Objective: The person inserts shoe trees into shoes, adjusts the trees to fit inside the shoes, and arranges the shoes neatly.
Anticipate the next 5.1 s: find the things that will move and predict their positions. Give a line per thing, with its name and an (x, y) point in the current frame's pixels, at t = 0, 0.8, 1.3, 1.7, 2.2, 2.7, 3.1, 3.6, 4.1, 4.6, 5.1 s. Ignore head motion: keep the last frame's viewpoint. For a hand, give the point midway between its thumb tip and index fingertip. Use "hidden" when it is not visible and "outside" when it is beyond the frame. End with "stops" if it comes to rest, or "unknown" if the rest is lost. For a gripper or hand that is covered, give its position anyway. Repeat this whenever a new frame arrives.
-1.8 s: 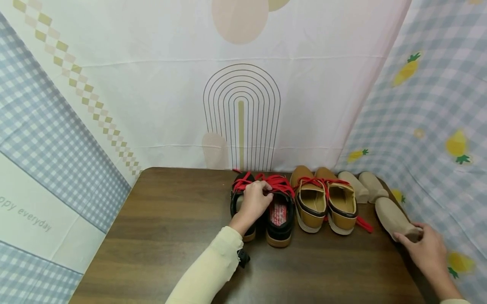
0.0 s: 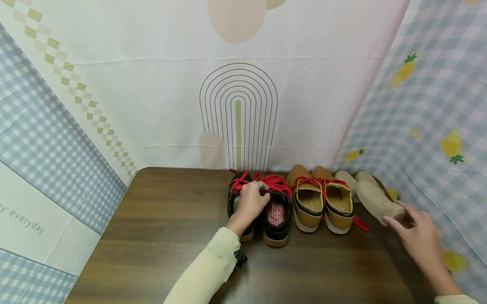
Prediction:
beige foam shoe tree: (378, 202) (362, 199) (351, 198) (342, 199) (328, 202) (316, 205) (309, 209) (301, 214) (295, 217) (291, 217) (285, 214)
right hand: (391, 210) (376, 207) (366, 209) (357, 207) (344, 209) (331, 211) (324, 215) (314, 219) (305, 221) (298, 220) (291, 218)

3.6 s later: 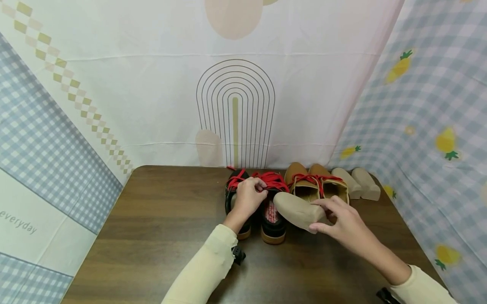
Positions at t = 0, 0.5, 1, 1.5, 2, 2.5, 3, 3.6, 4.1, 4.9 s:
beige foam shoe tree: (298, 211) (292, 215) (288, 215) (282, 212) (279, 209) (277, 206) (277, 207) (275, 205) stops
right hand: (311, 216) (302, 219) (295, 218) (288, 216) (283, 213) (280, 209) (278, 207) (276, 204) (274, 202) (272, 200)

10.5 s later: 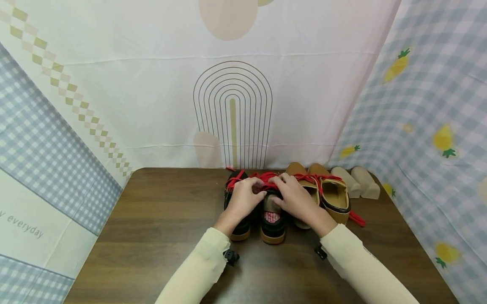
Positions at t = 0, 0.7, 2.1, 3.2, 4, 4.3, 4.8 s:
beige foam shoe tree: (272, 203) (272, 203) (265, 202) (249, 197) (236, 192) (232, 191) (229, 190)
black shoe with red laces: (234, 204) (239, 206) (239, 205) (223, 201) (211, 197) (207, 195) (205, 194)
black shoe with red laces: (272, 208) (274, 206) (266, 203) (253, 199) (238, 195) (235, 194) (233, 193)
left hand: (266, 188) (235, 189) (230, 200) (213, 198) (200, 192) (197, 191) (195, 189)
right hand: (272, 190) (285, 201) (275, 204) (258, 199) (247, 194) (243, 192) (241, 192)

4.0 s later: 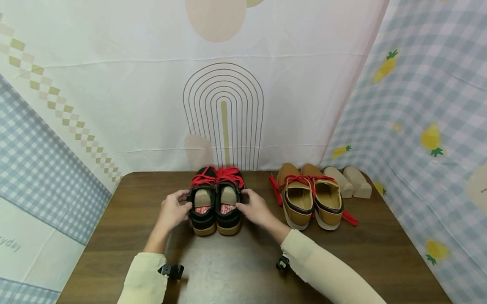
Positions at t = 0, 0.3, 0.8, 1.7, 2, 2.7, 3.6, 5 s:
left hand: (193, 196) (189, 195) (187, 193) (186, 193) (184, 187) (209, 186) (249, 198) (261, 199)
right hand: (240, 197) (236, 195) (234, 195) (238, 194) (245, 193) (278, 191) (316, 192) (309, 198)

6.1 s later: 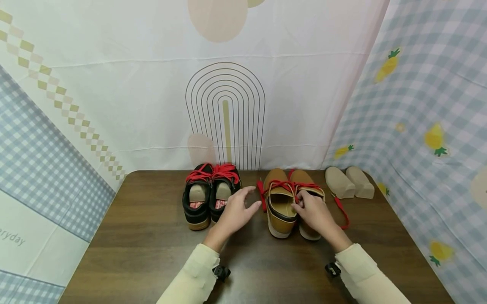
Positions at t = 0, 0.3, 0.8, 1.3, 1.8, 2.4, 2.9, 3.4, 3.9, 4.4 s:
tan shoe with red laces: (280, 203) (275, 205) (269, 208) (267, 208) stops
tan shoe with red laces: (308, 204) (303, 206) (298, 207) stops
right hand: (296, 203) (290, 205) (284, 207) (281, 208) (286, 209) (315, 198) (343, 184) (346, 182) (347, 184) (348, 186)

